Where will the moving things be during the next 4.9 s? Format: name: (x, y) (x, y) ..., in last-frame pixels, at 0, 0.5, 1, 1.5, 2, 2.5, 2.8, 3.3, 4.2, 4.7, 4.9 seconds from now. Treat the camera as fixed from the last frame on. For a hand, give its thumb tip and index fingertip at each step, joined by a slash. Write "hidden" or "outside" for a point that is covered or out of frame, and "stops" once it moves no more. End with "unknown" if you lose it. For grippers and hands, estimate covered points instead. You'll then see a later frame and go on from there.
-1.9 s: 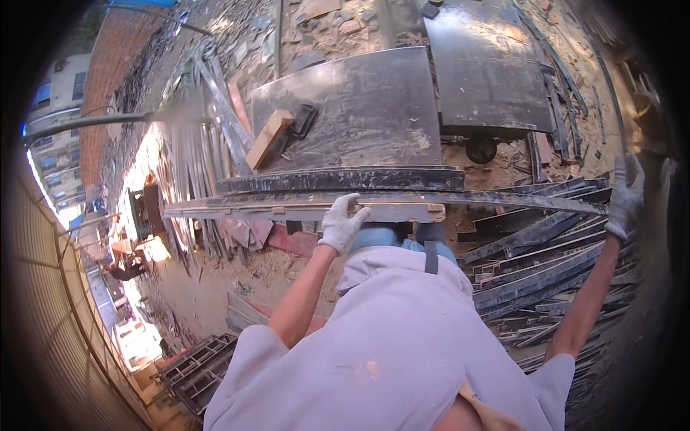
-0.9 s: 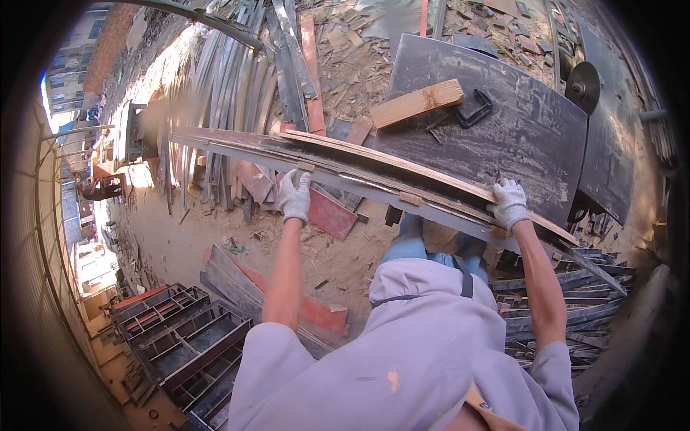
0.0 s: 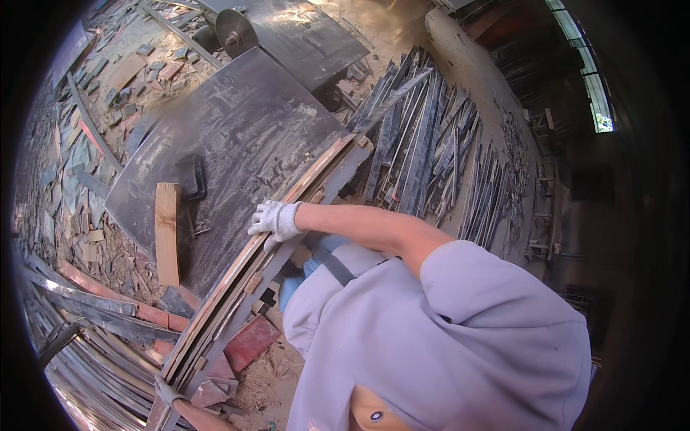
stack of black plywood strips: (259, 242) (286, 209) (334, 152) (334, 152) (334, 152) (334, 152) (334, 152) (334, 152) hidden hidden hidden
short black plywood offcut: hidden hidden hidden hidden (326, 27) (326, 27) (326, 27) (326, 27) (317, 29) (333, 38) (339, 40)
short narrow black offcut: hidden hidden hidden (358, 35) (358, 35) (358, 35) (358, 35) (358, 35) (355, 33) (331, 30) (329, 36)
left hand: (153, 370)/(154, 372) (173, 282)/(165, 282) (316, 197)/(303, 194) (363, 135)/(356, 139) (367, 64)/(349, 52) (338, 55)/(322, 40) (339, 58)/(325, 41) (332, 63)/(321, 49) (304, 35)/(298, 50) (326, 57)/(322, 58) (346, 64)/(335, 65)
right hand: (269, 248)/(253, 232) (260, 249)/(249, 235) (381, 186)/(380, 199) (431, 242)/(428, 248) (441, 218)/(438, 221) (475, 122)/(473, 123) (479, 91)/(478, 92) (440, 30)/(438, 31) (362, 46)/(365, 37) (349, 38)/(344, 32) (340, 42)/(334, 37)

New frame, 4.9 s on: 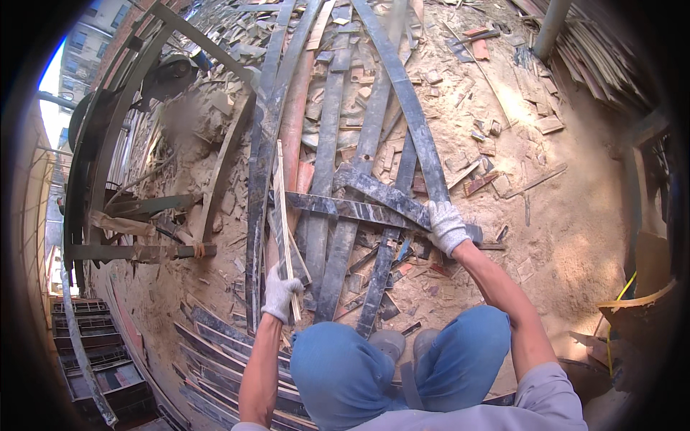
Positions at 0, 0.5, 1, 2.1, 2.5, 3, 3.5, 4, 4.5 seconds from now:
short black plywood offcut: (287, 232) (422, 216) (520, 165) (528, 214) stops
short narrow black offcut: (397, 201) (433, 222) (530, 150) (533, 200) stops
white-streaked black strip: (372, 213) (404, 200) hidden hidden hidden hidden hidden hidden hidden
medium black plywood strip: (390, 237) (390, 237) (390, 237) (405, 204) (489, 197) stops
short wide black plywood piece: (293, 248) (293, 248) (293, 248) (293, 248) (279, 248) (304, 287) (422, 234) (499, 194) (499, 194)
long gray-black plywood strip: (404, 92) (404, 92) (404, 92) (404, 92) (404, 92) (404, 92) (404, 92) (365, 122) (370, 120)
long black strip with hole: (367, 156) (367, 156) (367, 156) (367, 156) (367, 156) (367, 156) (367, 156) (380, 156) (378, 153)
left hand: (300, 288)/(293, 266) (421, 303)/(395, 252) (383, 316)/(353, 288) (388, 319)/(371, 282) (315, 272)/(291, 267) (338, 367)/(327, 348) (377, 327)/(332, 298) (358, 326)/(342, 309) (362, 328)/(367, 311)
right hand: (429, 238)/(431, 215) (415, 272)/(422, 250) (483, 242)/(518, 213) (384, 253)/(393, 231) (439, 233)/(456, 218) (344, 312)/(354, 292) (415, 247)/(417, 240) (373, 264)/(396, 245) (389, 277)/(412, 264)

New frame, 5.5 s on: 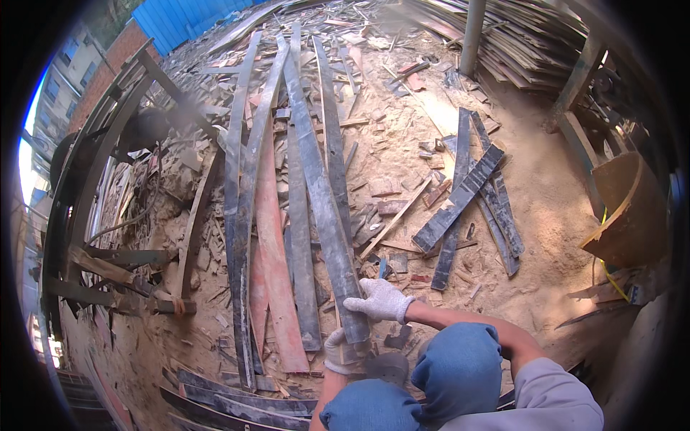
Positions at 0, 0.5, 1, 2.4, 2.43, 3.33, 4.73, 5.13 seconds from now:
long gray-black plywood strip: (315, 172) (330, 187) (347, 177) (340, 157) (340, 156) (346, 187) (347, 168) (345, 173)
long black strip with hole: (337, 172) (349, 198) stops
long worn black plywood strip: (249, 178) (249, 178) (243, 213) (245, 190) (245, 188) (342, 176) (350, 174) (355, 178)
long black plywood strip: (232, 172) (232, 172) (232, 172) (232, 172) (232, 172) (232, 172) (278, 203) (281, 204)
long red plywood strip: (270, 215) (270, 215) (270, 215) (270, 215) (270, 215) (261, 240) (266, 231) (266, 231)
left hand: (340, 329)/(363, 313) (283, 335)/(241, 330) (253, 342)/(232, 335) (235, 307)/(242, 315) (231, 301)/(241, 312) (280, 285)/(244, 285) (316, 324)/(287, 299) (319, 322)/(283, 300)
right hand: (345, 302)/(360, 297) (390, 271)/(381, 281) (424, 256)/(412, 269) (423, 254)/(429, 267) (422, 255)/(428, 268) (398, 261)/(392, 285) (396, 284)/(397, 293) (414, 263)/(405, 289)

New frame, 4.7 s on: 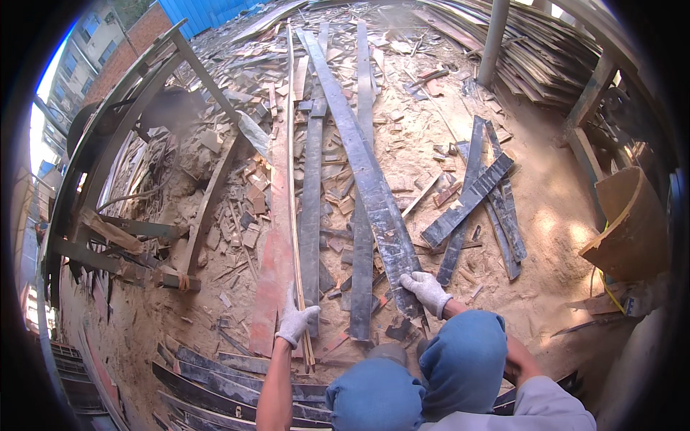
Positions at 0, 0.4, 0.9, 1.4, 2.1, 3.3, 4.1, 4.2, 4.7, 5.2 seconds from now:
long gray-black plywood strip: (361, 162) (360, 166) (365, 167) (373, 184) (365, 166) (372, 165) (289, 67) (289, 67) (289, 67) hidden
long worn black plywood strip: (364, 167) (368, 171) (375, 175) (380, 190) (352, 197) (314, 206) (267, 162) (275, 144) hidden hidden
long black plywood strip: (293, 189) (295, 192) (296, 196) (296, 203) stops
left hand: (318, 312)/(291, 286) (321, 309)/(288, 286) (318, 300)/(285, 286) (366, 292)/(351, 274) (379, 286)/(387, 271) (331, 281)/(347, 273) (303, 343)/(273, 338) (308, 403)/(268, 391) unknown
right hand: (399, 276)/(399, 286) (418, 257)/(408, 282) (425, 253)/(418, 281) (405, 281)/(395, 285) (377, 309)/(374, 309) (401, 286)/(420, 264) (343, 214)/(353, 225) (321, 173)/(318, 211) unknown

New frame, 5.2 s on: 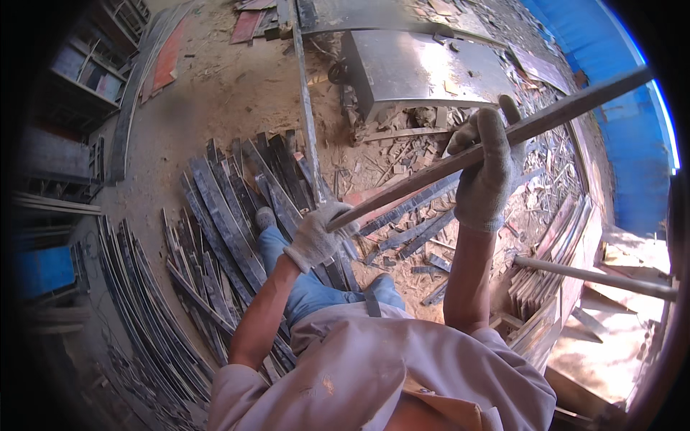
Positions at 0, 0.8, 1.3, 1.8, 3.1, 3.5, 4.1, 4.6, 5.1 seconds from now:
long worn black plywood strip: (496, 143) outside outside outside (385, 7) outside outside outside outside
left hand: (357, 229)/(351, 210) (276, 98)/(294, 76) outside outside outside outside outside outside outside
right hand: (490, 115)/(494, 101) outside outside outside (380, 7)/(398, 10) (407, 3)/(415, 1) outside outside outside

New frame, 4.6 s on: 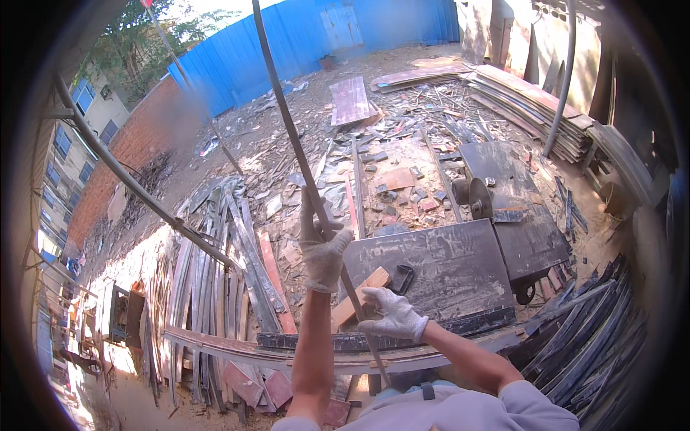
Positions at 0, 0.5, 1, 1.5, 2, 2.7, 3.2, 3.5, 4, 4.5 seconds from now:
stack of black plywood strips: (388, 340) (388, 340) (388, 340) (388, 340) (388, 340) (330, 349) (325, 350) stops
long worn black plywood strip: (315, 205) (425, 324) (381, 336) (363, 337) (354, 340) (349, 347) (341, 346) (338, 346) stops
left hand: (347, 236)/(307, 193) (388, 350)/(397, 327) (281, 347)/(274, 338) (265, 349)/(250, 336) (261, 348)/(259, 335) (257, 359)/(261, 343) (260, 348)/(260, 342) (263, 352)/(261, 343) stops
right hand: (360, 328)/(366, 290) (474, 296)/(439, 284) (457, 324)/(453, 317) (455, 335)/(453, 327) (436, 341)/(437, 327) (431, 339)/(425, 334) (416, 353)/(410, 335) (414, 353)/(406, 334) (419, 351)/(409, 333) (420, 349)/(410, 332)

